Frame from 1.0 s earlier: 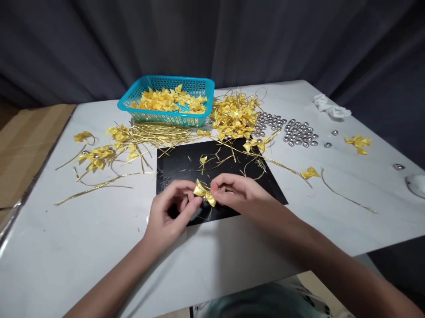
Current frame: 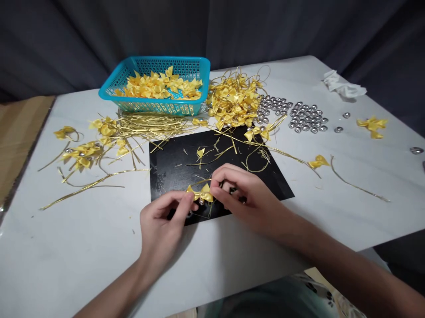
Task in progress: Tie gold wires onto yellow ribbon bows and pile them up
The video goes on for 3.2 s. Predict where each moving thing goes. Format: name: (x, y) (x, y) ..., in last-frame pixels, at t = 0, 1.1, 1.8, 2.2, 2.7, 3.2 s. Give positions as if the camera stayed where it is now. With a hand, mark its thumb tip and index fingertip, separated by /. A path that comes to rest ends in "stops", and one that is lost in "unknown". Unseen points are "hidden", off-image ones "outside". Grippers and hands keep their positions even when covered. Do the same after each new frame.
left hand: (191, 194)/(195, 206) (201, 197)/(198, 201) (195, 194)/(193, 202) (194, 194)/(192, 203) (198, 197)/(195, 206) (207, 198)/(199, 202)
right hand: (210, 189)/(215, 197) (212, 189)/(215, 197) (214, 193)/(212, 198) (213, 191)/(213, 191) (206, 198)/(205, 199) (209, 195)/(209, 204)

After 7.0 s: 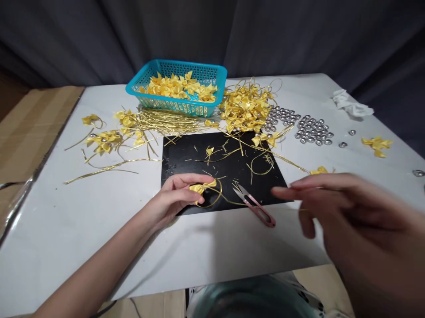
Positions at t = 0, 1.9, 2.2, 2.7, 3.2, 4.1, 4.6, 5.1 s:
yellow ribbon bow: (202, 187) (204, 191) (206, 191) (207, 191) (208, 190) (210, 186) (211, 186) (213, 186)
left hand: (203, 198)/(211, 180) (205, 195)/(212, 182) (205, 192)/(216, 187) (205, 192)/(216, 185) (209, 192)/(217, 182) (210, 195)/(205, 189) (208, 197)/(203, 192) (205, 202)/(206, 198)
right hand: (303, 204)/(297, 200) (290, 194)/(277, 187) (226, 203)/(225, 207) (221, 202)/(219, 209) (220, 199)/(219, 203) (219, 199)/(220, 202) (218, 202)/(217, 203) (220, 204)/(219, 206)

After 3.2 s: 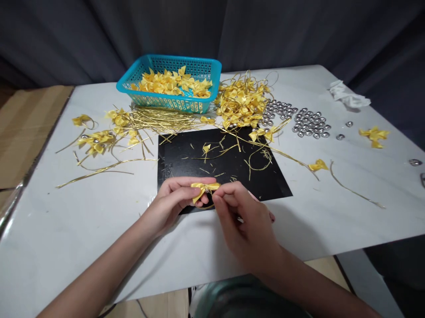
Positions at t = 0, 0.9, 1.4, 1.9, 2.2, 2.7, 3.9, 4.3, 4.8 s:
yellow ribbon bow: (205, 189) (207, 185) (208, 184) (210, 184) (210, 184) (213, 194) (205, 192) (206, 191) (209, 191)
thin gold wire: (212, 197) (212, 195) (212, 193) (212, 197) (212, 196) (207, 179) (209, 204) stops
left hand: (205, 190)/(214, 180) (207, 193)/(202, 188) (205, 195)/(199, 191) (203, 201)/(203, 197) (200, 203)/(203, 198) (205, 211)/(211, 208) (199, 200)/(200, 195) (198, 197)/(200, 195) (199, 204)/(202, 202)
right hand: (218, 197)/(216, 202) (217, 197)/(217, 200) (216, 200)/(215, 202) (218, 203)/(217, 204) (217, 204)/(214, 207) (218, 208)/(214, 211) (216, 208)/(214, 210) (217, 207)/(215, 210) (214, 212)/(213, 213)

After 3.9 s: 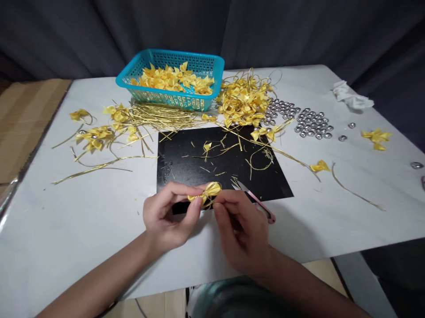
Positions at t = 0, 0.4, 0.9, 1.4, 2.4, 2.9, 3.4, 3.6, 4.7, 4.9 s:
yellow ribbon bow: (206, 192) (207, 190) (210, 190) (214, 200) (214, 184) (212, 183) (214, 185) (215, 185) (221, 204) (221, 203)
thin gold wire: (210, 203) (211, 203) (209, 204) (213, 211) (212, 195) (214, 195) (215, 197) (216, 196) (213, 185) (211, 182)
left hand: (199, 199)/(201, 194) (198, 196)/(201, 194) (200, 203)/(203, 202) (199, 211)/(208, 222) (205, 189)/(208, 190) (203, 184)/(205, 187) (204, 188)/(207, 192) (204, 190)/(208, 193) (207, 219)/(209, 214) (205, 216)/(207, 210)
right hand: (217, 208)/(215, 210) (218, 206)/(216, 210) (214, 212)/(214, 213) (215, 221)/(217, 224) (220, 195)/(219, 200) (225, 196)/(223, 199) (222, 194)/(222, 199) (220, 195)/(219, 199) (224, 211)/(217, 215) (222, 208)/(215, 209)

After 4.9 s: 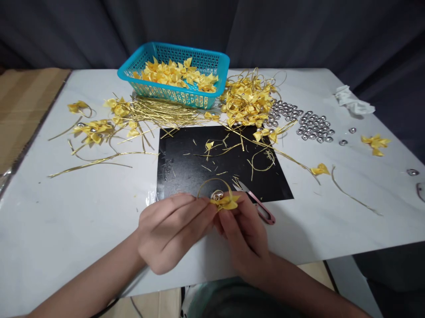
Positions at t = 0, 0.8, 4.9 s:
yellow ribbon bow: (224, 203) (218, 184) (215, 191)
thin gold wire: (214, 181) (210, 171) (257, 186)
left hand: (208, 215)/(210, 210) (206, 198)/(211, 193) (211, 196)/(207, 194)
right hand: (225, 208)/(218, 209) (222, 189)/(224, 180) unknown

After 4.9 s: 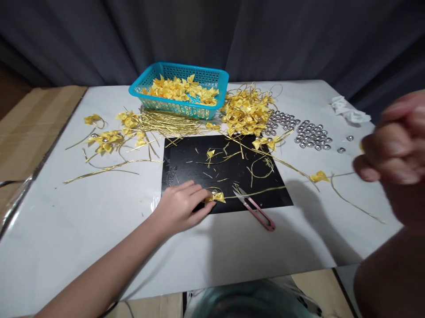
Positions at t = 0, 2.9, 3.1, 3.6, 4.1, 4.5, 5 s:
yellow ribbon bow: (216, 197) (216, 191) (216, 191) (217, 191) (218, 192) (214, 193) (211, 189)
thin gold wire: (256, 193) (226, 208) (218, 204) (215, 200) (216, 201) (215, 198) (221, 201)
left hand: (212, 201)/(209, 200) (216, 199)/(209, 194) (217, 201)/(210, 190) (216, 194)/(214, 194) (218, 198)/(216, 193) (214, 190)/(212, 189) (211, 187)/(209, 185)

